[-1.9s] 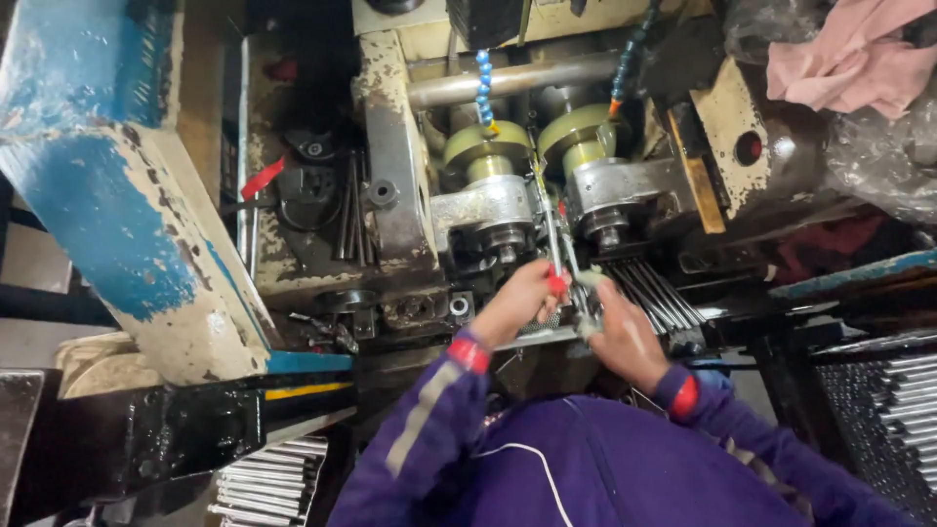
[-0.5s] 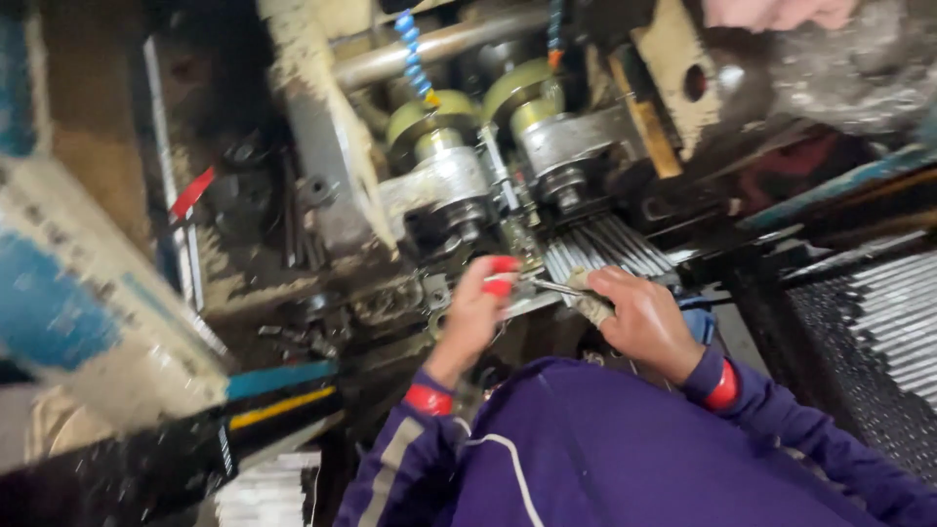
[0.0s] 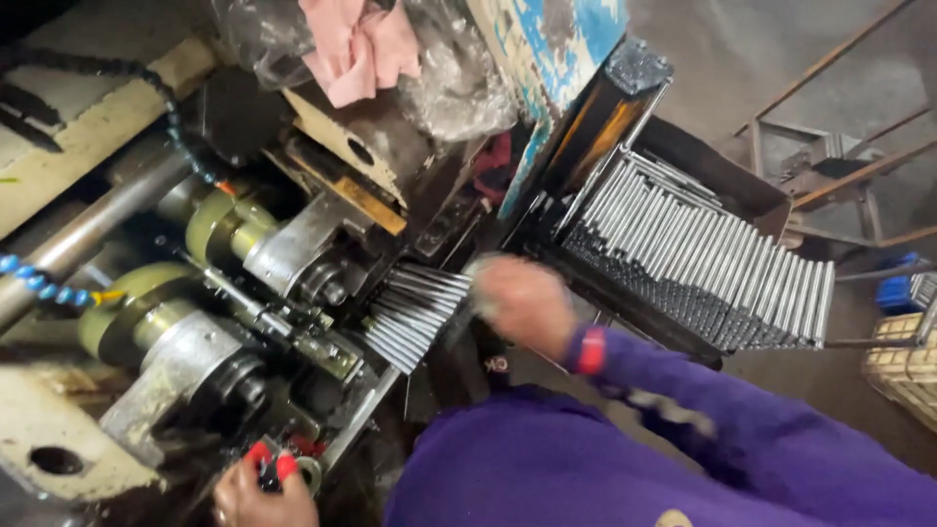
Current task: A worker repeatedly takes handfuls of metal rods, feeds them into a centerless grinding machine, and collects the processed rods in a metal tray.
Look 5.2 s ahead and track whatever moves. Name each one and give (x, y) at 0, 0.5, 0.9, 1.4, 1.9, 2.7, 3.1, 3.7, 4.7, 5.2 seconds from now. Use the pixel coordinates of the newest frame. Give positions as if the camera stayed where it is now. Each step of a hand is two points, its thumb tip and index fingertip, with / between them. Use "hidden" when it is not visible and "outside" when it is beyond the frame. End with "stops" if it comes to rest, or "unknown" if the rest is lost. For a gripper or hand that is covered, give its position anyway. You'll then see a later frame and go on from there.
small metal ring gauge: (272, 471) (261, 468) (261, 468) (261, 468) (261, 468) (319, 397) (280, 421) (279, 456) (252, 464) (237, 468)
shiny steel rod: (246, 303) (246, 303) (246, 303) (239, 322) (273, 417) (339, 410) (382, 343) hidden hidden hidden
shiny steel rod: hidden hidden (577, 294) (370, 358) (233, 299) (260, 299) (260, 299) (260, 299) (262, 302) (280, 360)
shiny steel rod: hidden hidden hidden hidden hidden hidden hidden hidden (426, 333) (298, 330)
left hand: (284, 454)/(259, 447) (340, 429)/(337, 413) (321, 443)/(318, 430) (303, 336)/(279, 333) (314, 409)/(325, 415) (319, 391)/(328, 381) (290, 413)/(285, 399) (289, 445)/(273, 432) (310, 313)/(288, 333) (307, 399)/(314, 386)
right hand: (490, 301)/(477, 286) (669, 198)/(659, 168) (564, 313)/(561, 291) (391, 395)/(385, 370) (262, 330)/(257, 321) (371, 396)/(364, 382) (409, 340)/(402, 332) (637, 195)/(648, 173) (427, 386)/(418, 351) (324, 353)/(294, 320)

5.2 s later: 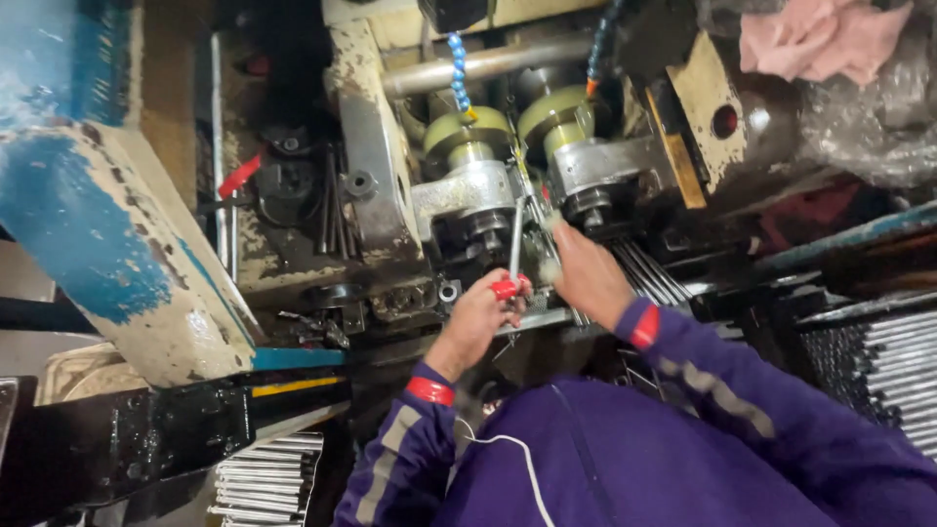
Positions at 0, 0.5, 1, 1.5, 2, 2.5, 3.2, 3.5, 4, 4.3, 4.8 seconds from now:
small metal ring gauge: (448, 291) (448, 291) (552, 289) (525, 289) (457, 305) (447, 295) (447, 295) (447, 295) (447, 295) (453, 280) (546, 278)
shiny steel rod: (515, 246) (573, 260) (583, 307) (592, 314) hidden hidden hidden hidden hidden hidden hidden
shiny steel rod: (545, 234) (536, 188) (536, 188) (536, 188) (536, 188) (536, 188) (526, 188) (532, 235) (518, 249) (572, 287) (570, 294)
shiny steel rod: hidden hidden hidden hidden hidden hidden (626, 300) (558, 273) (515, 174) (530, 186) (530, 186)
left hand: (515, 288)/(524, 283) (537, 301)/(533, 288) (555, 285)/(562, 284) (523, 291)/(536, 279) (482, 304)/(469, 284) (540, 314)/(538, 299) (552, 222)/(527, 219) (546, 267)/(547, 271) (532, 289)/(528, 291) (462, 300)/(464, 286) (548, 276)/(559, 271)
right hand: (550, 266)/(550, 225) (574, 237)/(563, 233) (596, 319)/(592, 305) (598, 325)/(604, 305) (752, 316)/(738, 308) outside (601, 332)/(614, 303) (561, 324)/(571, 271) (531, 206)/(525, 188) (567, 286)/(562, 279) (589, 312)/(578, 295)

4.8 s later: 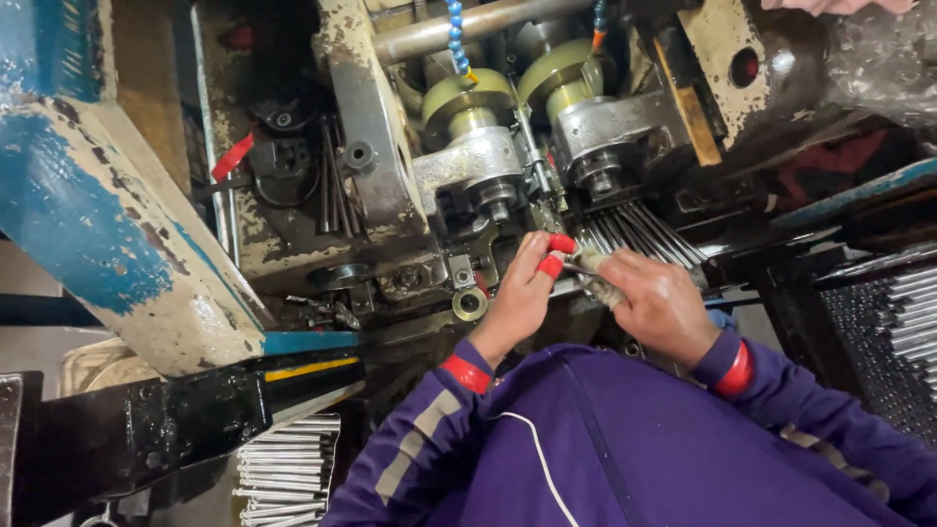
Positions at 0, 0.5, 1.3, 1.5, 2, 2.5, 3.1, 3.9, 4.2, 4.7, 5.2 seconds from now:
small metal ring gauge: (558, 256) (476, 267) (456, 272) (456, 272) (456, 272) (456, 272) (478, 264) (483, 267) (473, 270) (461, 270) (450, 271)
shiny steel rod: (533, 154) (533, 154) (533, 154) (533, 154) (523, 144) (512, 229) (575, 271) hidden hidden hidden hidden
shiny steel rod: hidden hidden hidden (789, 316) (578, 257) (520, 137) (543, 143) stops
left hand: (561, 254)/(573, 248) (485, 265)/(481, 246) (533, 307)/(537, 292) (534, 274)/(537, 264) (544, 190)/(528, 181) (518, 253)/(523, 257) (486, 271)/(480, 262) (488, 264)/(488, 252) (494, 266)/(481, 247) (514, 287)/(512, 274) (536, 275)/(535, 263)
right hand: (606, 290)/(593, 272) (621, 264)/(627, 267) outside (756, 344)/(752, 318) (581, 297)/(584, 265) (529, 183)/(530, 160) (578, 284)/(578, 261) (641, 260)/(641, 254) (821, 279)/(819, 270) outside unknown

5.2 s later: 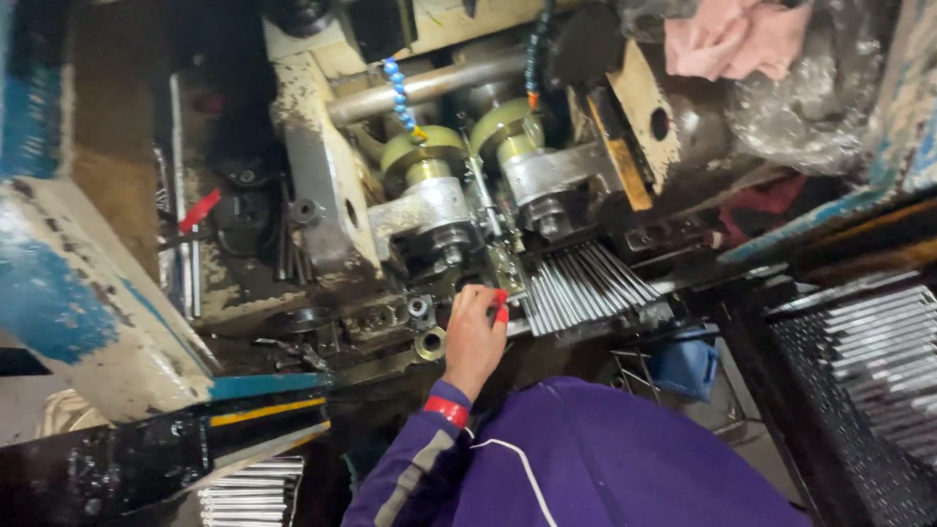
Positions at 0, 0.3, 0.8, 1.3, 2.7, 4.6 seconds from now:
small metal ring gauge: (419, 307) (419, 307) (419, 307) (419, 307) (445, 306) (426, 283)
shiny steel rod: (485, 198) (488, 202) (467, 259) (507, 267) hidden hidden
shiny steel rod: hidden (701, 324) (501, 243) (486, 198) (486, 198) (487, 217)
left hand: (503, 312)/(502, 300) (522, 241)/(496, 237) (480, 292)/(489, 295) (485, 315)/(484, 299) (447, 310)/(451, 299) (496, 264)/(503, 255)

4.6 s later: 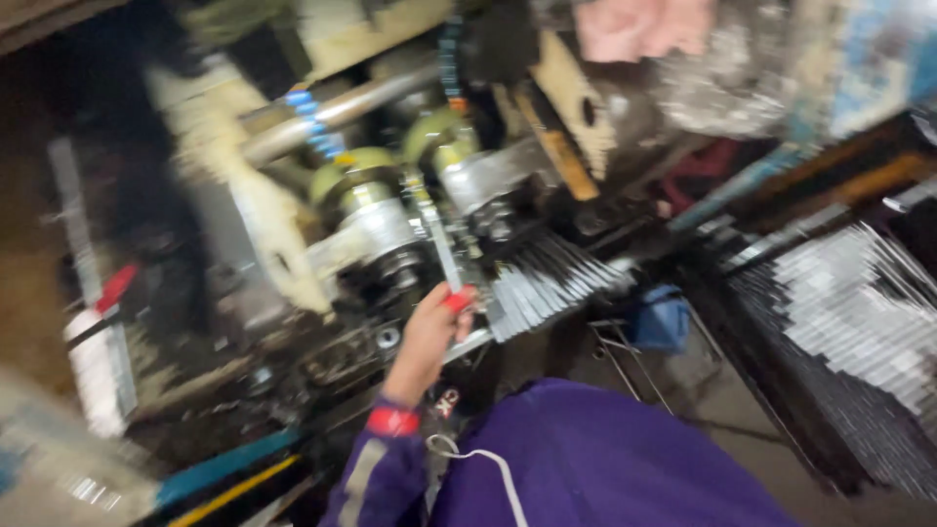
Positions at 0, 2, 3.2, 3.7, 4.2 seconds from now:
small metal ring gauge: (388, 338) (388, 338) (388, 338) (394, 318) (476, 305)
shiny steel rod: (444, 255) (454, 313) (455, 318) (530, 298) (506, 312)
left hand: (462, 300)/(468, 289) (472, 340)/(475, 346) (475, 342)/(481, 348) (414, 329)/(406, 309) (482, 300)/(491, 293)

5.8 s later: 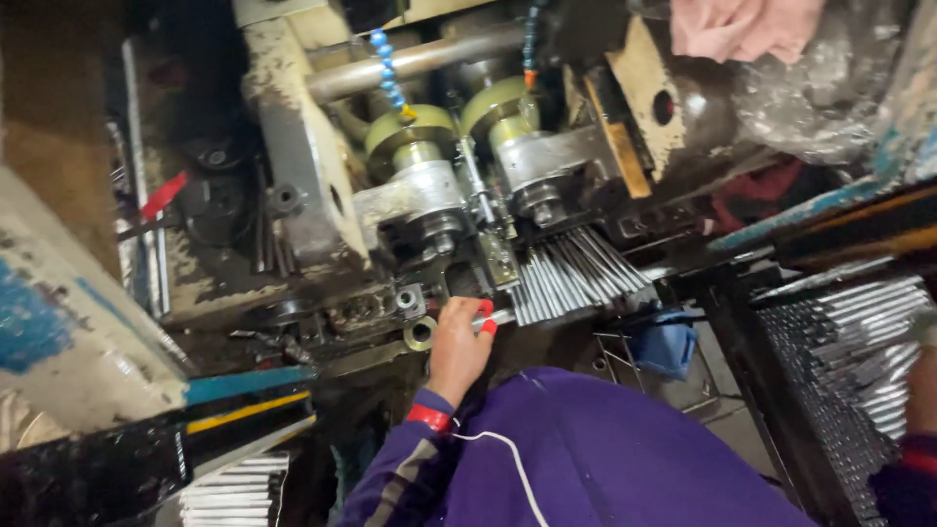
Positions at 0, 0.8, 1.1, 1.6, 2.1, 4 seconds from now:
small metal ring gauge: (407, 299) (407, 299) (407, 299) (403, 283) (497, 281) (403, 301)
shiny steel rod: (477, 183) (484, 229) (462, 258) (529, 288) (523, 294) hidden
shiny steel rod: hidden (506, 241) (466, 173) (470, 189) stops
left hand: (492, 325)/(488, 308) (500, 263)/(499, 266) (471, 281)/(475, 289) (413, 298)/(416, 289) (495, 282)/(507, 274) (478, 282)/(481, 270)

